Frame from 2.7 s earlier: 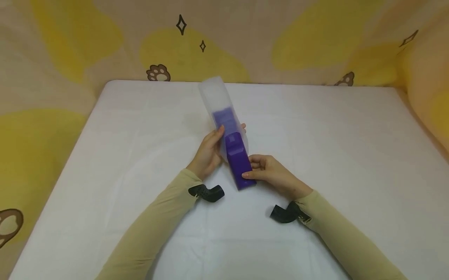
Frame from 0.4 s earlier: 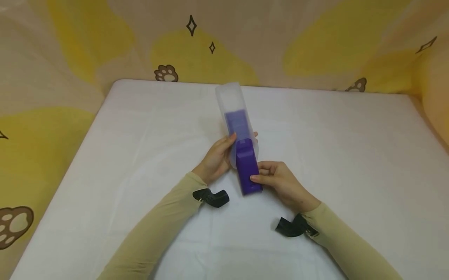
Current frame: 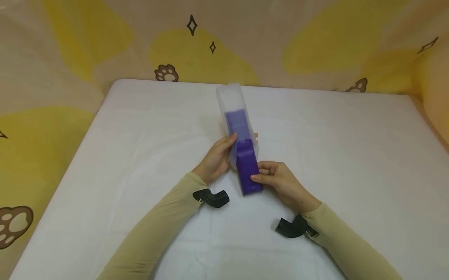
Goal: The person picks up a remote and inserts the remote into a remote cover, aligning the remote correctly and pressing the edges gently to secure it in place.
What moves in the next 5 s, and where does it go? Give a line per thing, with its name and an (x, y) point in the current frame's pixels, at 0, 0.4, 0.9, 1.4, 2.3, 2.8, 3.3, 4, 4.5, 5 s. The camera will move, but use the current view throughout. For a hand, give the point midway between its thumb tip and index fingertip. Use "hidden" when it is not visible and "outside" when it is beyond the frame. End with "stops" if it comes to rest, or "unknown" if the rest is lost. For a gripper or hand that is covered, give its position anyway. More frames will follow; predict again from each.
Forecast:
purple remote control: (244, 152) (242, 151) (239, 149) (241, 149) (242, 149) (243, 148) (243, 147) (244, 145) (239, 142) (239, 142)

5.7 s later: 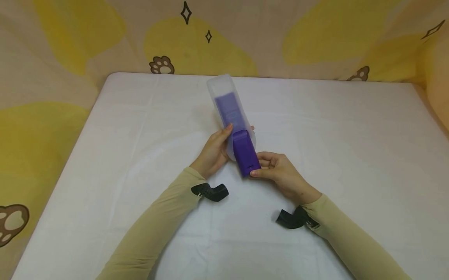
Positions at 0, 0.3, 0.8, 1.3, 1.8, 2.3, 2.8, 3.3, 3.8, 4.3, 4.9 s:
translucent remote cover: (232, 118) (233, 118) (234, 119) (235, 119) (236, 118) (237, 119) (238, 119) (238, 120) stops
left hand: (235, 124) (236, 124) (238, 125) (239, 124) (240, 125) (241, 126) (241, 126) (242, 127) (244, 128) stops

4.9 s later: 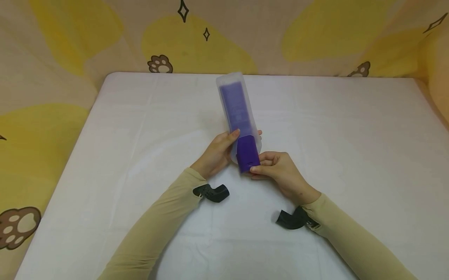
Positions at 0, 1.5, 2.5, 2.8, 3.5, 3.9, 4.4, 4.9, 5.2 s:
left hand: (245, 129) (249, 132) (248, 133) (248, 134) (248, 136) stops

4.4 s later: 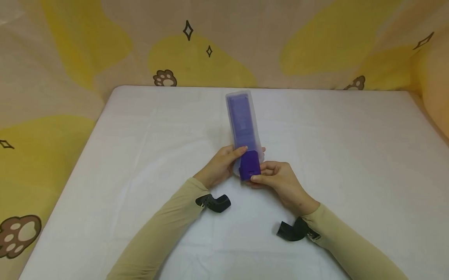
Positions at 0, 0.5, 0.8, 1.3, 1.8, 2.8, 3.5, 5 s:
right hand: (249, 177) (250, 176) (250, 176) (250, 176) (250, 175) (250, 174) (251, 170) (259, 166)

